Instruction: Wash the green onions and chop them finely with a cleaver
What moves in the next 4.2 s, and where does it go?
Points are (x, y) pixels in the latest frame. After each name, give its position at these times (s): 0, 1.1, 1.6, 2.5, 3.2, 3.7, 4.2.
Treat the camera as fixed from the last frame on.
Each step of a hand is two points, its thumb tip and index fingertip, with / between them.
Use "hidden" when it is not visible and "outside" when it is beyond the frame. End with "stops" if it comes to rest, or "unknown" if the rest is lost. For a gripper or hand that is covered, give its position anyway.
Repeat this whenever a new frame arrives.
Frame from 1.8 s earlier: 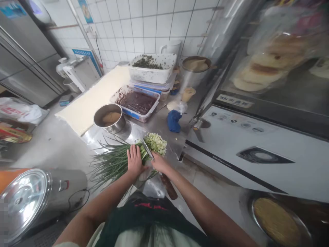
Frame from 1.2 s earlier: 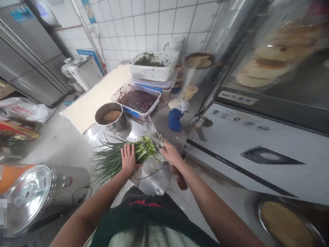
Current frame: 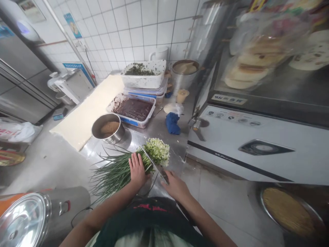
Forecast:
bunch of green onions: (121, 170) (120, 165) (121, 165) (118, 164) stops
steel cleaver: (153, 163) (157, 163) (147, 152) (151, 154) (146, 155) (146, 155) hidden
left hand: (152, 173)/(140, 155) (145, 175)/(143, 156) (146, 172)/(143, 156) (146, 164)/(139, 154) stops
right hand: (164, 181)/(163, 171) (166, 176)/(166, 181) (151, 163)/(153, 168) (159, 165)/(163, 173) (154, 165)/(156, 168) (156, 167)/(160, 174) unknown

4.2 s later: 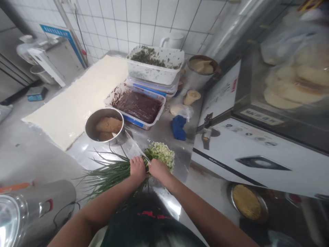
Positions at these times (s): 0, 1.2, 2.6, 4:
steel cleaver: hidden (154, 166) (138, 152) (140, 152)
left hand: (149, 174)/(142, 161) (148, 174)/(140, 162) (147, 172)/(140, 161) (144, 171)/(134, 160)

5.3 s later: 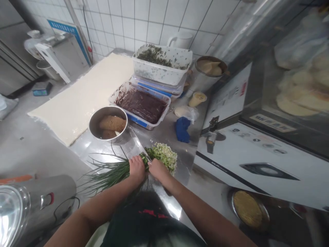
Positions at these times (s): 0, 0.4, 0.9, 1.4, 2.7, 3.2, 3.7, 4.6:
steel cleaver: (141, 148) (151, 157) (151, 169) hidden (151, 168) (138, 150) (143, 155) (155, 165)
left hand: (147, 169)/(140, 159) (148, 172)/(140, 159) (147, 176)/(137, 160) (146, 173)/(138, 161) (148, 177)/(137, 159) (146, 171)/(139, 159) (150, 178)/(136, 156) (149, 177)/(138, 154)
right hand: (151, 165)/(153, 168) (159, 179)/(160, 185) (165, 188)/(167, 193) unknown

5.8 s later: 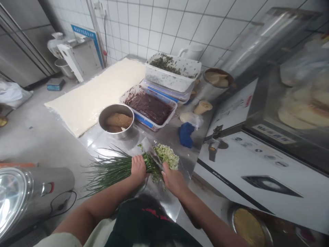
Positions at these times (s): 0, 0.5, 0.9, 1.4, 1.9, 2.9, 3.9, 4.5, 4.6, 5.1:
bunch of green onions: (118, 170) (120, 168) (117, 168) (119, 167) (118, 168) (120, 169) (117, 163) (119, 168) (119, 165) (118, 168)
steel cleaver: (153, 154) (141, 145) (153, 151) (144, 147) (156, 144) (146, 147) (152, 151) (153, 150) (154, 154) (154, 158)
left hand: (149, 173)/(142, 156) (148, 166)/(143, 157) (149, 175)/(139, 153) (148, 172)/(141, 157) (150, 170)/(141, 157) (149, 167)/(143, 156) (143, 166)/(139, 150) (148, 173)/(143, 153) (146, 170)/(142, 152) (144, 174)/(143, 159)
right hand: (163, 172)/(163, 166) (151, 161)/(149, 155) (160, 168)/(161, 161) (153, 165)/(152, 157) (161, 162)/(162, 156) (153, 168)/(153, 157) (157, 166)/(158, 159) (159, 166)/(159, 160) (159, 168)/(160, 161) (165, 180)/(162, 170)

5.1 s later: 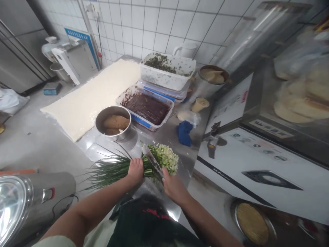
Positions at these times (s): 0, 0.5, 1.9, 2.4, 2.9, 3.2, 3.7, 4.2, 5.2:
steel cleaver: (152, 159) (143, 145) (151, 156) (140, 148) (152, 149) (152, 160) (145, 145) (149, 158) (152, 149)
left hand: (144, 176)/(142, 161) (145, 173)/(142, 158) (146, 172)/(141, 160) (144, 168)/(141, 160) (146, 169)/(139, 156) (146, 168)/(139, 158) (142, 162)/(140, 157) (146, 168)/(140, 158) (147, 170)/(138, 151)
right hand: (165, 181)/(161, 171) (153, 163)/(151, 155) (163, 175)/(161, 166) (153, 164)/(149, 156) (160, 166)/(160, 160) (163, 179)/(160, 168) (153, 162)/(152, 155) (160, 179)/(157, 167) (159, 166)/(160, 158)

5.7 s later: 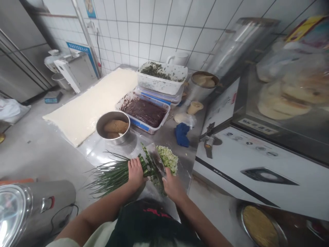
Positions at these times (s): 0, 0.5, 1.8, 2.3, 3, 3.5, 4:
bunch of green onions: (118, 175) (118, 153) (119, 161) (120, 170) (119, 169) (117, 171) (119, 165)
steel cleaver: (156, 159) (163, 162) (144, 146) (153, 158) (141, 145) (150, 160) (140, 147)
left hand: (147, 176)/(138, 157) (139, 168)/(143, 151) (145, 171)/(142, 158) (147, 172)/(140, 160) (144, 165)/(141, 159) (146, 174)/(138, 160) (144, 171)/(139, 160)
right hand: (165, 178)/(165, 170) (169, 178)/(171, 170) (150, 163)/(149, 154) (162, 175)/(161, 167) (150, 161)/(149, 154) (160, 178)/(158, 169) (148, 162)/(146, 154)

